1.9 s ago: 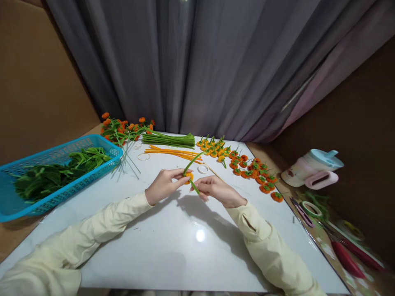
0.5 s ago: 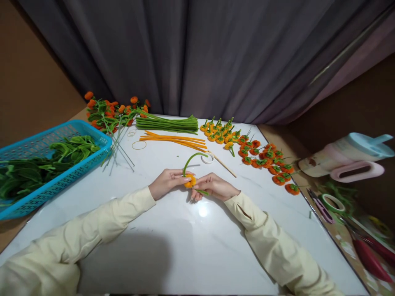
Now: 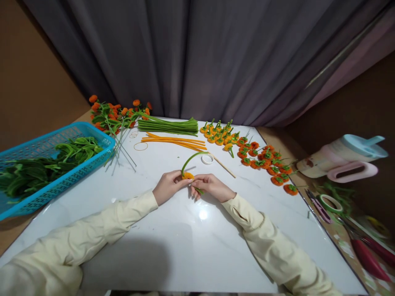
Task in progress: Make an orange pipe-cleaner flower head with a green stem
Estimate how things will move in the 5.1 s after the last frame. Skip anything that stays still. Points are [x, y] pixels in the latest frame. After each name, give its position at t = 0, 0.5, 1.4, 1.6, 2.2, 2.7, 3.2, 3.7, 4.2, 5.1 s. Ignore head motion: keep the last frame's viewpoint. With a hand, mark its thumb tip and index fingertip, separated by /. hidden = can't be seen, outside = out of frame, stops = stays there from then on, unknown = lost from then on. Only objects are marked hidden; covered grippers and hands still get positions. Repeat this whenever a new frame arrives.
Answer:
orange pipe-cleaner flower with green stem: [188, 177] [188, 179] [184, 178] [193, 170] [191, 175] [189, 181] [189, 183] [192, 182] [189, 182] [190, 179]
left hand: [192, 180]/[191, 178] [191, 178]/[188, 184] [190, 185]/[190, 175] [188, 173]/[186, 175] [188, 170]/[192, 175] [190, 178]/[192, 180] [190, 179]/[190, 181] [189, 178]/[190, 176] [189, 176]/[188, 172] [186, 171]/[186, 170]
right hand: [191, 183]/[191, 188] [197, 182]/[193, 187] [201, 180]/[192, 175] [205, 171]/[201, 170] [201, 176]/[197, 177] [198, 180]/[192, 181] [197, 180]/[193, 183] [194, 181]/[191, 171] [192, 182]/[189, 181] [201, 182]/[198, 176]

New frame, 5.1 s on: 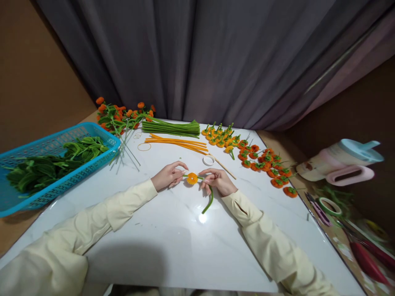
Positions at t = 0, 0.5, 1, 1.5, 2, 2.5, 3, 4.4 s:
orange pipe-cleaner flower with green stem: [192, 178] [192, 178] [193, 180] [187, 186] [187, 183] [188, 175] stops
left hand: [188, 171]/[188, 170] [190, 177]/[192, 174] [189, 178]/[192, 175] [192, 185]/[193, 188] [187, 184]/[191, 185] [191, 176]/[190, 176] [189, 174]/[189, 170] [193, 182]/[194, 172]
right hand: [202, 181]/[200, 176] [198, 179]/[198, 178] [200, 177]/[203, 180] [195, 180]/[196, 184] [193, 183]/[195, 187] [196, 182]/[193, 176] [191, 184]/[188, 182] [196, 184]/[193, 185]

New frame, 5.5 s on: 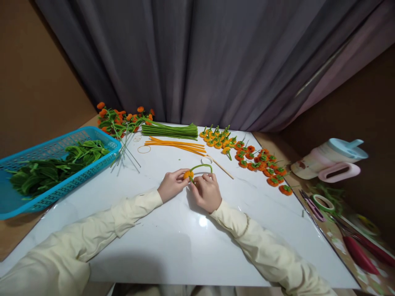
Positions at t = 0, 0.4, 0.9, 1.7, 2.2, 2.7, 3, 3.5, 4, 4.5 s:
right hand: [192, 183]/[192, 184] [192, 185]/[192, 191] [198, 175]/[193, 184] [193, 179]/[193, 187] [199, 177]/[199, 172] [199, 172]/[198, 182] [200, 170]/[199, 180] stops

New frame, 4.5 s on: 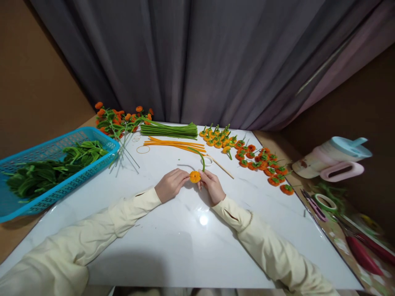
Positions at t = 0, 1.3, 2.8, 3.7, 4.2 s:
orange pipe-cleaner flower with green stem: [195, 177] [195, 179] [187, 178] [189, 180] [190, 179]
left hand: [188, 179]/[192, 178] [187, 181]/[192, 179] [190, 171]/[191, 172] [193, 185]/[195, 177] [191, 180]/[194, 175]
right hand: [199, 171]/[199, 179] [198, 172]/[199, 181] [195, 185]/[188, 184] [193, 182]/[191, 183] [196, 179]/[195, 182]

